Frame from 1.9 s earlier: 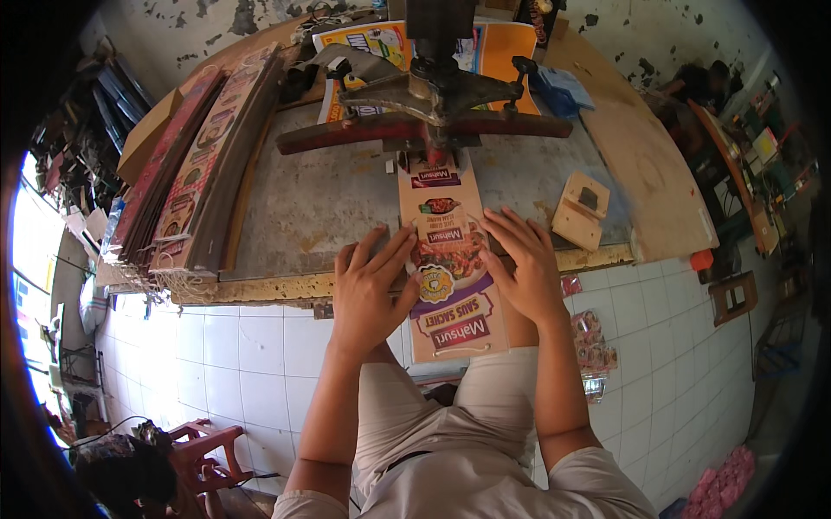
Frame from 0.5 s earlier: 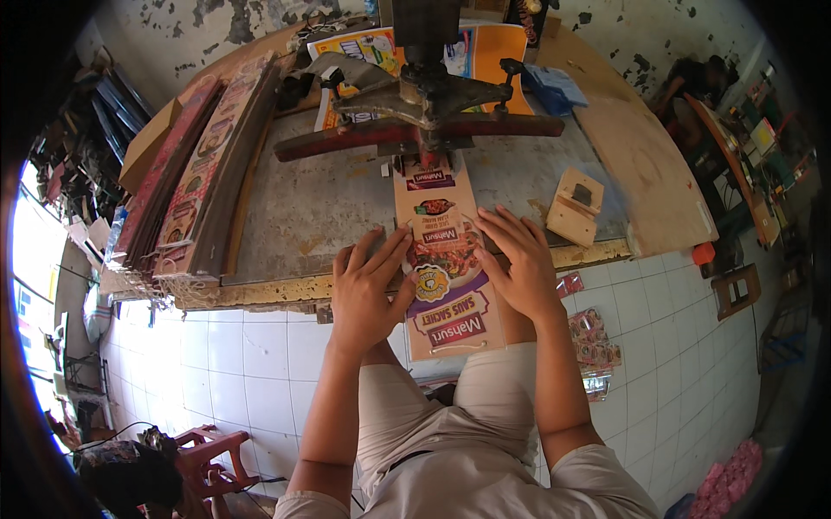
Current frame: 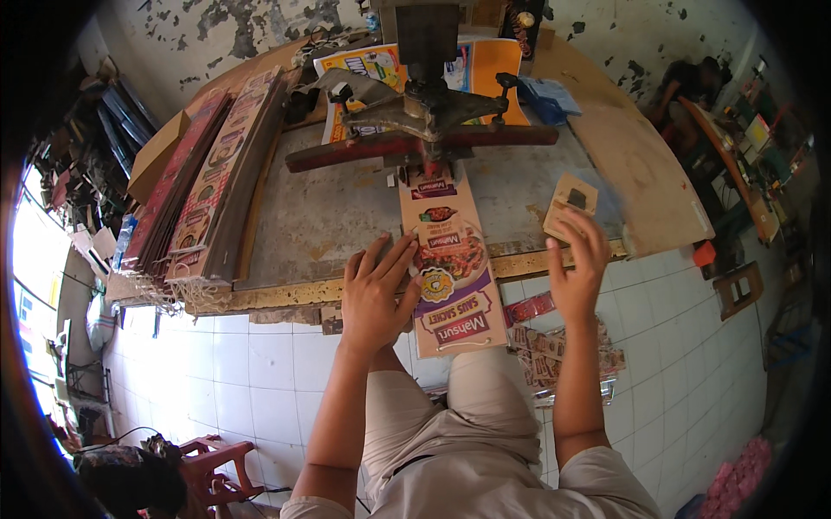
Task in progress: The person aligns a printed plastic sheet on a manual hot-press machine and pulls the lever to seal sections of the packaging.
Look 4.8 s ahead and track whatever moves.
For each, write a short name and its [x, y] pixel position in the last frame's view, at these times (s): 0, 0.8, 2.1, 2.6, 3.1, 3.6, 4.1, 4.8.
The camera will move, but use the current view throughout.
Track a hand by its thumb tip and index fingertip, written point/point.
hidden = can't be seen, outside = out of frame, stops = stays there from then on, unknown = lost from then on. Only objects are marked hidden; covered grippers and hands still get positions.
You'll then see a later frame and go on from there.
wooden jig with square cutout: [570, 209] [467, 260] stops
right hand: [548, 244]/[556, 221] [486, 304]/[475, 287] [575, 223]/[580, 208] [578, 224]/[580, 208] [580, 228]/[582, 210] [573, 222]/[580, 208] [584, 210]/[583, 205] [588, 208]/[589, 207]

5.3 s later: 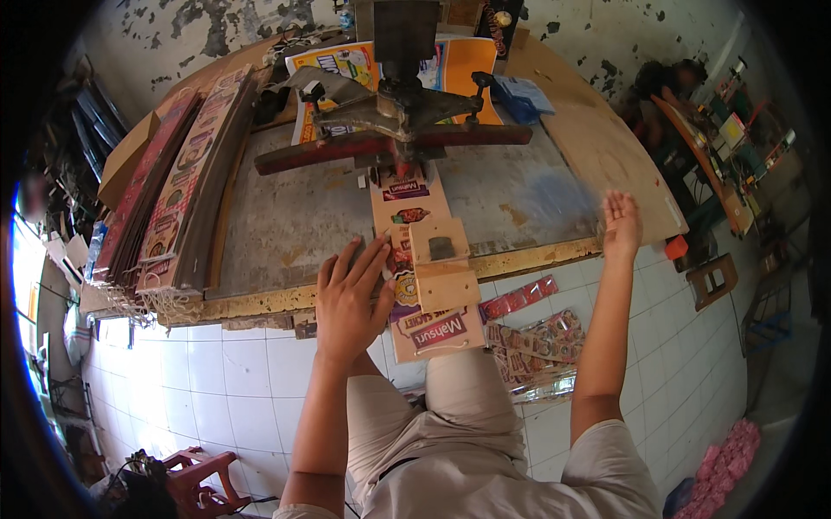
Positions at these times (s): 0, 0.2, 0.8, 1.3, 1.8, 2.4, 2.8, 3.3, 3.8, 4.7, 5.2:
small clear plastic piece: [608, 199] [608, 182] [427, 226] [441, 237] [440, 241] [438, 246] [438, 246] [439, 245] [439, 245] hidden hidden
right hand: [624, 191]/[620, 189] [622, 177]/[617, 171] [443, 233]/[424, 202] [472, 238]/[452, 199] [457, 251]/[445, 198] [441, 267]/[435, 207] [440, 267]/[434, 209] [442, 266]/[439, 207] [484, 234]/[491, 207] [474, 243]/[470, 231] [475, 241]/[471, 232]

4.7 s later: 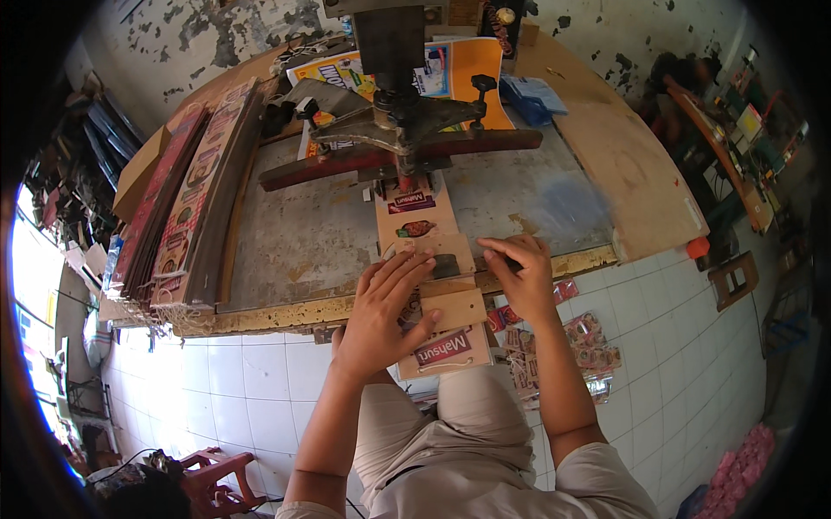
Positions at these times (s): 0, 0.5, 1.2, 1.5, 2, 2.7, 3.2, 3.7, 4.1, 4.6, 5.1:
wooden jig with square cutout: [449, 282] [449, 282] [449, 282] [449, 282] [449, 282] [454, 265] [425, 254] [408, 203] stops
left hand: [434, 314]/[430, 261] [434, 312]/[430, 263] [437, 307]/[433, 262] [437, 308]/[433, 262] [428, 308]/[415, 256] [404, 311]/[395, 272] [404, 309]/[394, 271] [403, 312]/[394, 271] stops
right hand: [485, 254]/[481, 243] [486, 253]/[481, 243] [487, 252]/[482, 244] [486, 254]/[483, 245] [492, 262]/[494, 246] [465, 323]/[464, 289] [439, 293]/[430, 267] [422, 231]/[414, 209] [420, 236]/[416, 213] [421, 232]/[417, 210] [440, 210]/[440, 200]

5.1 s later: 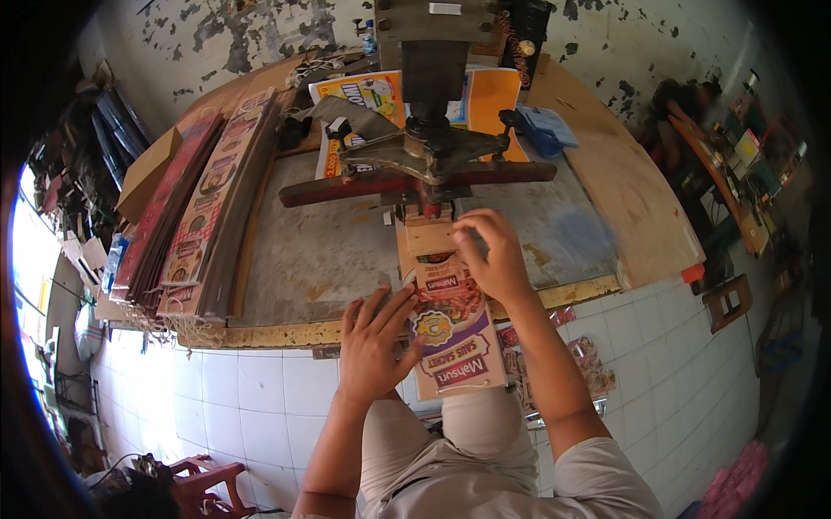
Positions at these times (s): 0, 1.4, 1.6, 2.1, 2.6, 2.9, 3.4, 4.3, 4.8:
wooden jig with square cutout: [428, 230] [429, 230] [430, 229] [479, 280] [586, 243] stops
left hand: [418, 338]/[413, 297] [416, 337]/[413, 297] [417, 336]/[412, 296] [404, 349]/[393, 315] [400, 344]/[391, 320] stops
right hand: [459, 237]/[458, 228] [461, 239]/[460, 225] [446, 254]/[449, 234] [496, 320]/[499, 300] [572, 276]/[584, 261] [508, 320]/[520, 295] stops

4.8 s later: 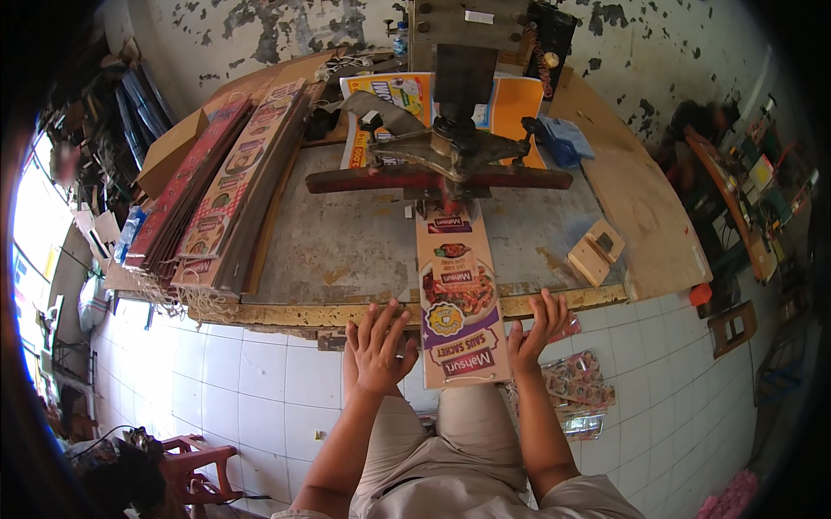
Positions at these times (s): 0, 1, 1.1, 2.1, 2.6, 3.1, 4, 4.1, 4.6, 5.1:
Mahsuri printed cardboard packaging strip: [457, 282] [457, 282] [457, 282] [454, 277] [450, 273] [465, 277] [469, 272] [469, 268] [474, 254] [475, 246]
left hand: [408, 338]/[403, 313] [407, 338]/[401, 314] [407, 338]/[401, 314] [399, 333]/[396, 307] [391, 198]/[390, 183] [414, 161]/[412, 148] [416, 131]/[423, 135] [415, 129]/[423, 134] [432, 120]/[437, 119] [435, 116]/[442, 118]
right hand: [517, 322]/[533, 298] [517, 321]/[532, 298] [517, 321]/[532, 298] [470, 383]/[483, 341] [466, 383]/[480, 335] [472, 395]/[486, 342] [476, 381]/[490, 335] [475, 378]/[490, 332] [479, 357]/[495, 316] [475, 345]/[491, 302]

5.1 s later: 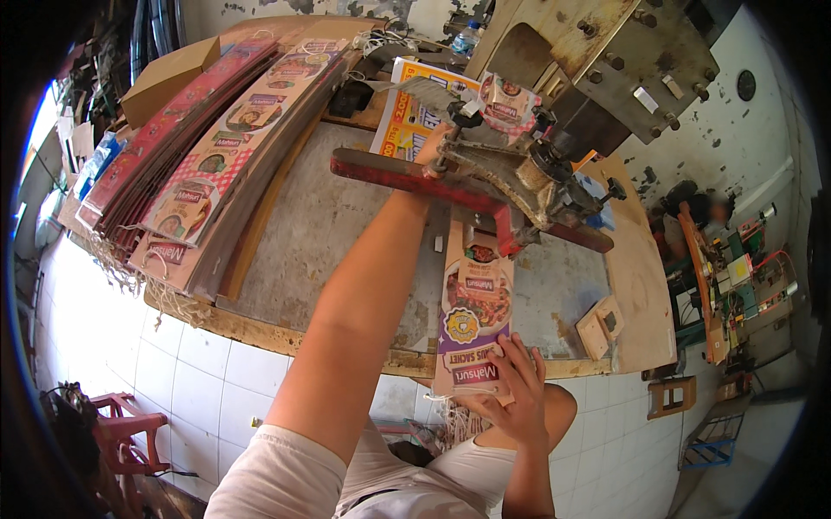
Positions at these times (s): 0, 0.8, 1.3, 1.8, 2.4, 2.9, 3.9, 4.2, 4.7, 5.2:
Mahsuri printed cardboard packaging strip: [478, 284] [471, 267] [437, 256] [463, 290] [465, 296] stops
left hand: [462, 126]/[469, 129] [444, 131]/[449, 133] [389, 155]/[386, 146] [429, 321]/[421, 266] [427, 334]/[433, 290] stops
right hand: [471, 397]/[492, 355] [477, 371]/[491, 328] [451, 361]/[463, 314] [460, 356]/[473, 312] [464, 359]/[476, 316] [461, 363]/[477, 318] [461, 363]/[478, 319] [459, 365]/[477, 319] [469, 360]/[486, 317] [579, 333]/[592, 318]

